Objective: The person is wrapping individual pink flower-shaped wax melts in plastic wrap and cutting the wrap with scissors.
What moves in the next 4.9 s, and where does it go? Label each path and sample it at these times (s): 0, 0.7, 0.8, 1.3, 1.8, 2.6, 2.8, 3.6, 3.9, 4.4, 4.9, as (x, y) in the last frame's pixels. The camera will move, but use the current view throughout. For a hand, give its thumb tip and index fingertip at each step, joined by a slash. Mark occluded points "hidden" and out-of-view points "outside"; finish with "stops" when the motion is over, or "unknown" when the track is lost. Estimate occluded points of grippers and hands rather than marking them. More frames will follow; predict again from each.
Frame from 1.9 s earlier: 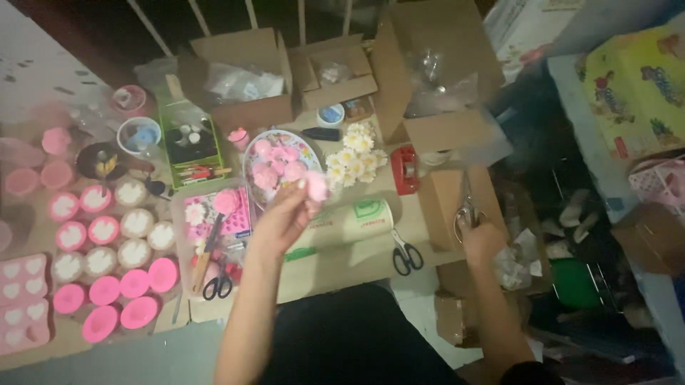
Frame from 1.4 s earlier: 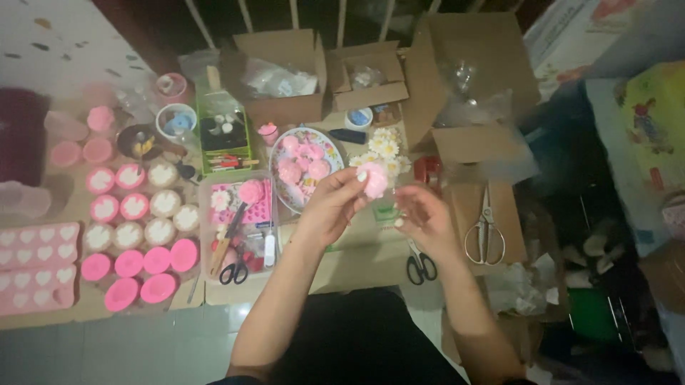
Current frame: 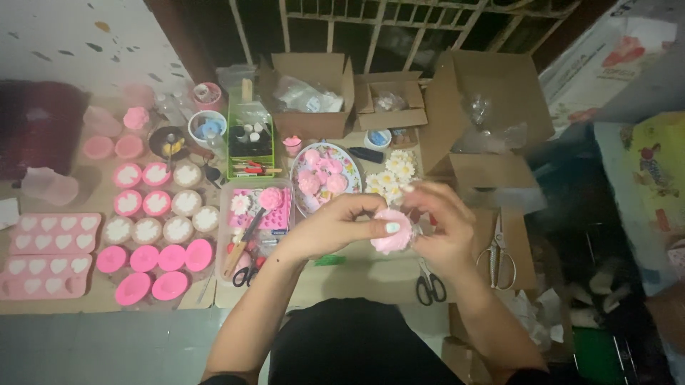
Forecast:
pink flower wax melt: (391, 230) (380, 225) (380, 212) (380, 215) (383, 227) (384, 225) (387, 230) (390, 232) (391, 225) (384, 218) (368, 235)
left hand: (391, 229)/(390, 229) (375, 216)/(383, 211) (374, 210)/(380, 208) (369, 208)/(376, 202) (379, 229)/(386, 219) (382, 244)/(384, 218) (384, 247)/(388, 223) (386, 239)/(394, 221) (387, 237)/(400, 216) (372, 212)/(380, 188) (350, 198)/(371, 205)
right hand: (393, 225)/(407, 196) (398, 219)/(387, 208) (413, 205)/(408, 179) (393, 230)/(396, 219) (403, 227)/(408, 219) (406, 227)/(408, 223) (409, 222)/(405, 219) (398, 238)/(386, 234) (402, 240)/(406, 222) (394, 231)/(405, 225) (387, 247)/(382, 238)

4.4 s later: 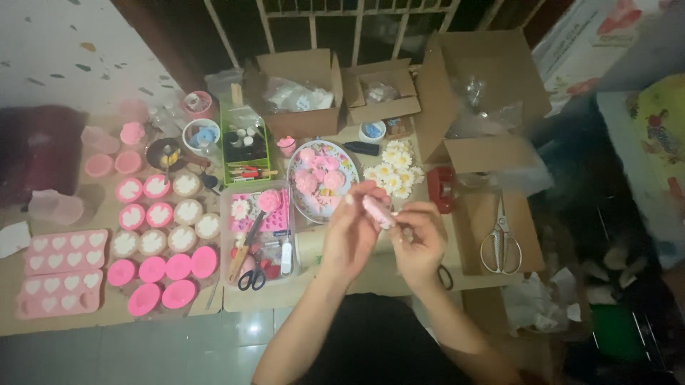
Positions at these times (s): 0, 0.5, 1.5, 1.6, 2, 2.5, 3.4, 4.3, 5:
pink flower wax melt: (377, 211) (362, 229) (361, 222) (361, 221) (362, 222) (367, 222) (350, 219) (355, 226) (366, 229)
left hand: (364, 205)/(371, 181) (341, 193)/(363, 199) (324, 205)/(354, 198) (325, 206)/(351, 199) (323, 193)/(357, 215) (346, 189)/(360, 215) (326, 182)/(335, 215) (340, 181)/(349, 216) (357, 185)/(388, 179)
right hand: (389, 223)/(399, 216) (383, 239)/(377, 231) (369, 237)/(376, 226) (371, 233)/(376, 224) (378, 225)/(382, 221) (383, 205)/(385, 202) (380, 210)/(381, 201) (379, 234)/(378, 228) (371, 223)/(378, 195)

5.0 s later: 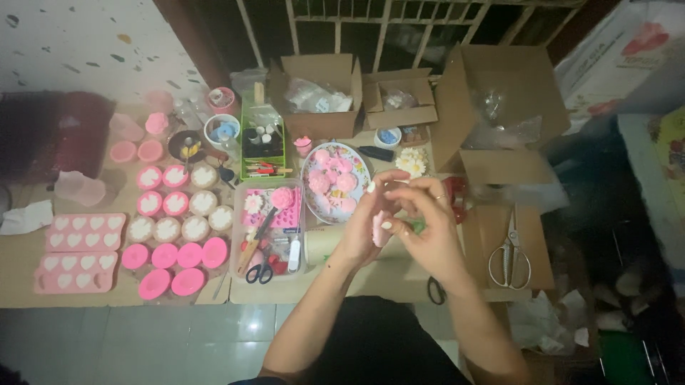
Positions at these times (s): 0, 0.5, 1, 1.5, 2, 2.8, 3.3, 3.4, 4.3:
pink flower wax melt: (380, 228) (388, 222) (386, 234) (393, 236) (390, 233) (393, 229) (394, 230) (396, 228) (388, 219)
left hand: (373, 183)/(404, 180) (381, 198)/(401, 219) (389, 252)/(385, 194) (387, 248)/(394, 212) (385, 226)/(388, 217) (391, 228)/(395, 216) (395, 230)/(397, 217) (392, 229)/(394, 217) (389, 224)/(383, 212)
right hand: (385, 222)/(394, 195) (401, 221)/(400, 211) (408, 256)/(411, 222) (408, 252)/(413, 246) (410, 257)/(403, 240) (405, 234)/(406, 227) (405, 229)/(405, 221) (417, 219)/(414, 211) (410, 230)/(412, 221)

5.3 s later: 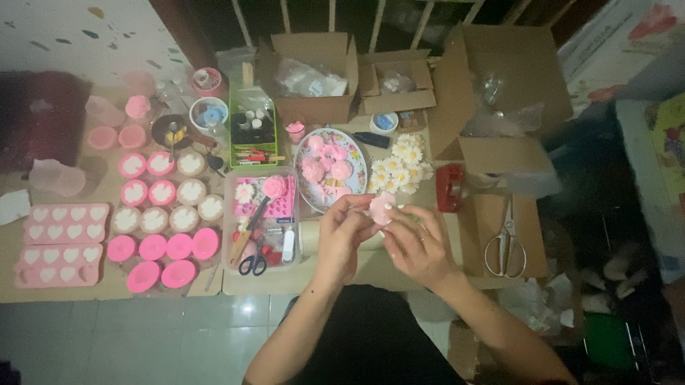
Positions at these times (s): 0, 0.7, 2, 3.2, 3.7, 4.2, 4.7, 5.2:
pink flower wax melt: (382, 209) (369, 231) (341, 151) (336, 156) stops
roll of plastic wrap: (368, 236) (368, 236) (368, 236) (361, 252) (358, 256) (357, 250) (349, 271) (354, 265)
left hand: (364, 216)/(369, 198) (371, 230)/(374, 226) (344, 152)/(343, 149) (391, 262)/(386, 238) (406, 245)/(408, 239) (408, 248)/(408, 239) (405, 252)/(408, 244) (407, 246)/(406, 241)
right hand: (386, 237)/(388, 223) (381, 226)/(379, 223) (460, 284)/(464, 289) (425, 256)/(422, 249) (421, 261)/(419, 249) (420, 246)/(415, 247) (350, 210)/(351, 196) (334, 213)/(349, 196)

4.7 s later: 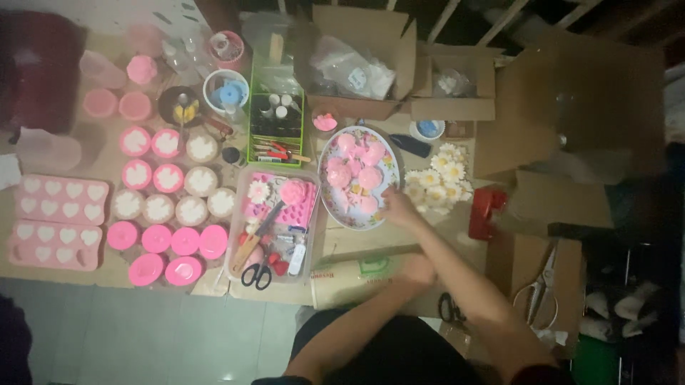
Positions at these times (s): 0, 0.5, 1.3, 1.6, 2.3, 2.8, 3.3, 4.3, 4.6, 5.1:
pink flower wax melt: (368, 204) (367, 203) (412, 230) (432, 242) (431, 246) (431, 244) (438, 242) stops
black-handled scissors: (448, 307) (448, 307) (448, 307) (448, 307) (448, 307) (448, 307) (448, 307) (498, 327) (494, 299) (477, 295)
roll of plastic wrap: (372, 279) (380, 274) (427, 292) stops
left hand: (434, 266)/(437, 256) (436, 259)/(436, 252) (444, 243)/(446, 241) (437, 230)/(439, 225) (434, 222)/(439, 218) (425, 231)/(423, 226) (432, 246)/(438, 233) (431, 236)/(423, 233) (432, 237)/(432, 232) (431, 233)/(431, 227)
right hand: (379, 208)/(381, 192) (361, 208)/(380, 191) (444, 229)/(436, 216) (438, 235)/(427, 222) (440, 229)/(421, 230) (428, 253)/(429, 233) (433, 246)/(436, 233) (490, 346)/(509, 329) (492, 315)/(512, 299) (473, 317)/(493, 295)

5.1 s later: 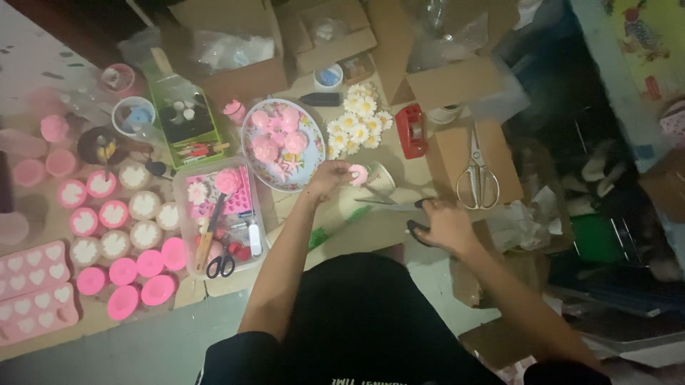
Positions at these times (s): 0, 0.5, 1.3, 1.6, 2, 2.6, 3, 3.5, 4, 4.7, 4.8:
pink flower wax melt: (358, 175) (355, 168) (375, 114) (385, 121) (392, 117) (403, 107) (428, 112) (443, 145) (431, 164) (419, 126) (420, 127)
black-handled scissors: (405, 209) (383, 209) (414, 207) (423, 218) stops
left hand: (355, 176)/(356, 171) (352, 169)/(354, 166) (363, 119)/(374, 110) (370, 123)/(381, 117) (377, 115)/(392, 110) (403, 113)/(406, 108) (435, 124)/(427, 113) (432, 142)/(440, 151) (404, 130)/(425, 145) (411, 137)/(407, 116) (413, 136)/(409, 115)
right hand: (417, 232)/(427, 206) (392, 232)/(401, 210) (410, 219)/(422, 211) (417, 178)/(413, 175) (416, 140)/(412, 134) (408, 121)/(411, 106) (425, 119)/(431, 104) (446, 145)/(452, 114) (458, 154)/(452, 136) (434, 152)/(458, 130) (437, 148)/(453, 133)

